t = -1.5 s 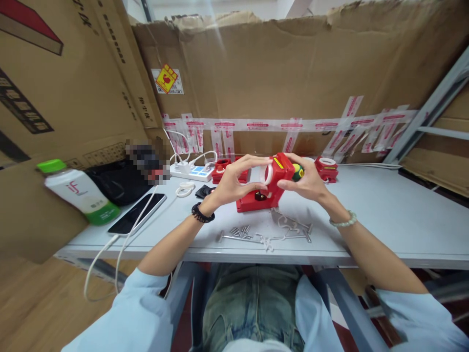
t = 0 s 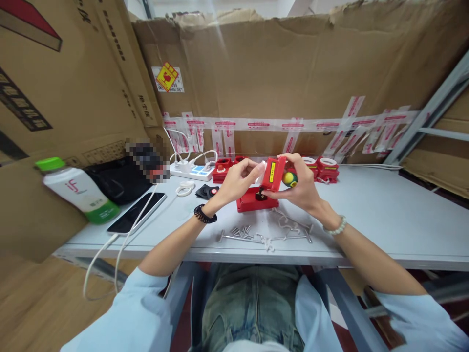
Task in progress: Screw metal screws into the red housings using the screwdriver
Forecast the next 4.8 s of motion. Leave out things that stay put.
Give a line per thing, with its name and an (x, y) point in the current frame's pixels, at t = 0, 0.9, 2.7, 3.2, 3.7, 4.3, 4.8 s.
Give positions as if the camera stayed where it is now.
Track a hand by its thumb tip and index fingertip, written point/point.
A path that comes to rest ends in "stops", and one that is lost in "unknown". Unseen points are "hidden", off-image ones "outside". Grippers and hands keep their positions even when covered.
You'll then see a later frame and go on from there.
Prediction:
red housing cover with white ring: (271, 176) (275, 172) (287, 185) (279, 180) (285, 182) (286, 181) (287, 178)
green and yellow screwdriver: (289, 179) (296, 176) hidden (298, 193) (295, 215) (297, 213) hidden
left hand: (264, 164)/(260, 174) (269, 176)/(269, 166) (273, 190)/(281, 169) (271, 182)/(275, 156) (279, 184)/(281, 169) (278, 186)/(275, 160) (272, 185)/(281, 161)

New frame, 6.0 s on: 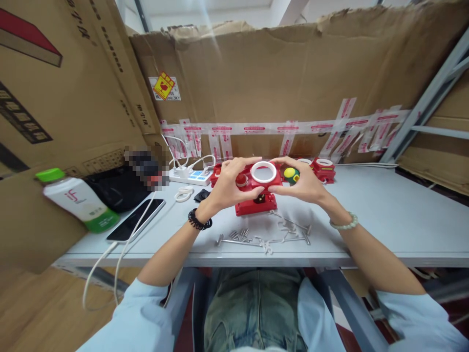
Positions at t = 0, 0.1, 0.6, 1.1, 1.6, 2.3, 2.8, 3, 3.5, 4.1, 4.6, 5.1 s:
red housing cover with white ring: (259, 177) (259, 177) (260, 175) (261, 179) (263, 180) (262, 179) (258, 186) (260, 192) (267, 172) (267, 171) (275, 165) (272, 167)
green and yellow screwdriver: (291, 176) (290, 176) (294, 180) (292, 175) (291, 177) (291, 176) (285, 184) (289, 183) (294, 172) (293, 172) (302, 166) (300, 167)
black square switch part with red dot: (207, 195) (207, 195) (207, 195) (207, 195) (207, 195) (207, 195) (207, 195) (207, 195) (207, 195) (212, 196) (253, 184) (257, 188)
left hand: (262, 188)/(263, 161) (262, 185)/(261, 163) (258, 183)/(262, 166) (250, 177)/(263, 171) (252, 178)/(267, 176) (259, 194)/(265, 160) (268, 196)/(263, 175) (269, 207)/(266, 182) (227, 164)/(228, 159) (217, 198)/(214, 196) (254, 183)/(254, 183) (260, 190)/(261, 190)
right hand: (269, 189)/(267, 166) (269, 185)/(269, 169) (271, 174)/(276, 174) (270, 184)/(271, 169) (269, 189)/(269, 168) (269, 190)/(271, 154) (263, 201)/(266, 164) (267, 209)/(265, 171) (274, 174)/(271, 163) (273, 175)/(272, 163) (281, 168)/(280, 156) (278, 169)/(278, 157)

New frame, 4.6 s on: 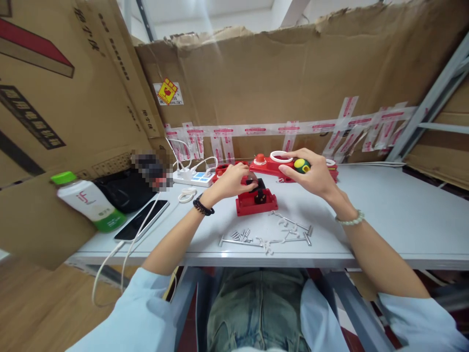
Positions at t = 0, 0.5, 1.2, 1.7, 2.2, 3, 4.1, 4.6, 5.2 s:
red housing cover with white ring: (275, 165) (272, 167) (272, 167) (271, 167) (272, 167) (272, 167) (275, 164) (268, 168) (256, 187)
green and yellow screwdriver: (302, 166) (300, 167) (299, 168) (299, 167) (301, 167) (299, 167) (302, 164) (295, 169) (277, 185)
black square switch part with red dot: (253, 184) (257, 188) (258, 189) (259, 189) (260, 190) (260, 190) (260, 190) (260, 190) hidden
left hand: (255, 184)/(255, 184) (261, 190)/(262, 190) (261, 190)/(262, 188) (264, 197)/(263, 190) (234, 191)/(234, 185) (206, 201)/(206, 194) (260, 193)/(264, 181) (252, 188)/(251, 172) (258, 198)/(259, 178)
right hand: (280, 168)/(280, 156) (278, 169)/(277, 157) (278, 170)/(277, 158) (278, 170)/(277, 159) (279, 168)/(279, 155) (278, 171)/(282, 152) (280, 169)/(290, 145) (274, 172)/(275, 158) (262, 192)/(258, 184)

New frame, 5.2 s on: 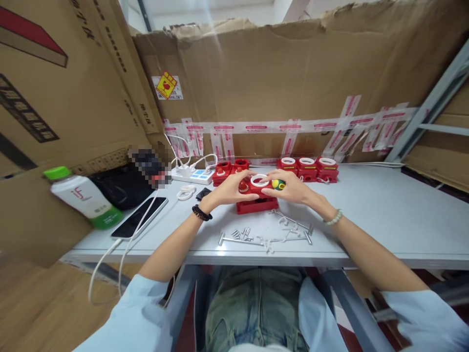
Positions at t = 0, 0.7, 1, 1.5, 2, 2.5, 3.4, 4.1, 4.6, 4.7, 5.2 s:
red housing cover with white ring: (256, 186) (257, 189) (257, 190) (257, 191) (259, 193) (260, 193) (255, 193) stops
green and yellow screwdriver: (278, 184) (278, 188) (278, 188) (277, 188) (277, 186) (279, 182) (267, 197) (272, 193) (274, 192) (275, 189) (310, 162)
small metal screw: hidden hidden hidden hidden hidden hidden hidden hidden hidden (247, 221) (277, 180)
left hand: (259, 197)/(260, 177) (260, 201)/(260, 182) (260, 202)/(260, 182) (265, 208)/(263, 184) (265, 207)/(258, 186) (265, 208)/(259, 184) (260, 206)/(258, 185) (263, 206)/(258, 185) (264, 206)/(259, 184) (264, 206)/(258, 184) (260, 212)/(257, 187)
right hand: (263, 191)/(259, 183) (265, 196)/(260, 188) (265, 196)/(260, 189) (266, 197)/(262, 192) (266, 198)/(264, 184) (267, 192)/(265, 177) (260, 183)/(265, 193) (267, 175)/(272, 186) (269, 171)/(274, 182) (272, 169)/(277, 180) (312, 144)/(314, 154)

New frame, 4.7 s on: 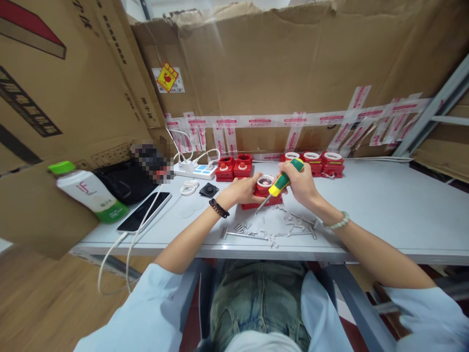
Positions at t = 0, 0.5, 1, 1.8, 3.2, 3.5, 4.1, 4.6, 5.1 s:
red housing cover with white ring: (262, 188) (261, 191) (256, 196) stops
green and yellow screwdriver: (281, 184) (316, 156) (302, 162) (292, 163) hidden (271, 153) (274, 154) stops
small metal screw: (252, 216) (282, 175) (273, 181) (269, 188) hidden hidden hidden hidden hidden
left hand: (268, 201)/(262, 180) (265, 207)/(261, 182) (259, 212)/(256, 186) stops
right hand: (278, 164)/(282, 174) (319, 137)/(321, 148) (306, 146)/(307, 154) (291, 149)/(294, 158) unknown

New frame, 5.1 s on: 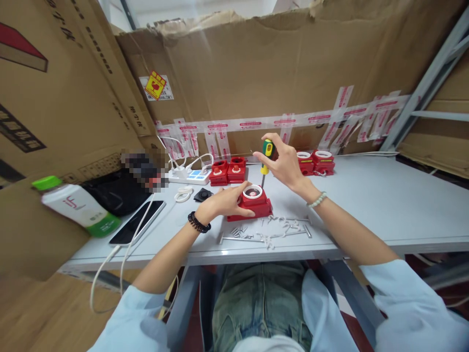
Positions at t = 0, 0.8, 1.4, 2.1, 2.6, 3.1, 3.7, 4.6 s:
green and yellow screwdriver: (267, 155) (267, 154) (267, 155) (267, 156) (269, 176) (269, 178) (291, 158) (272, 160)
right hand: (258, 154)/(260, 141) (259, 157)/(260, 143) (259, 160)/(260, 144) (259, 157)/(264, 142) (261, 179)/(265, 167) (260, 180)/(263, 168) (282, 153)/(288, 142) (265, 161)/(261, 144)

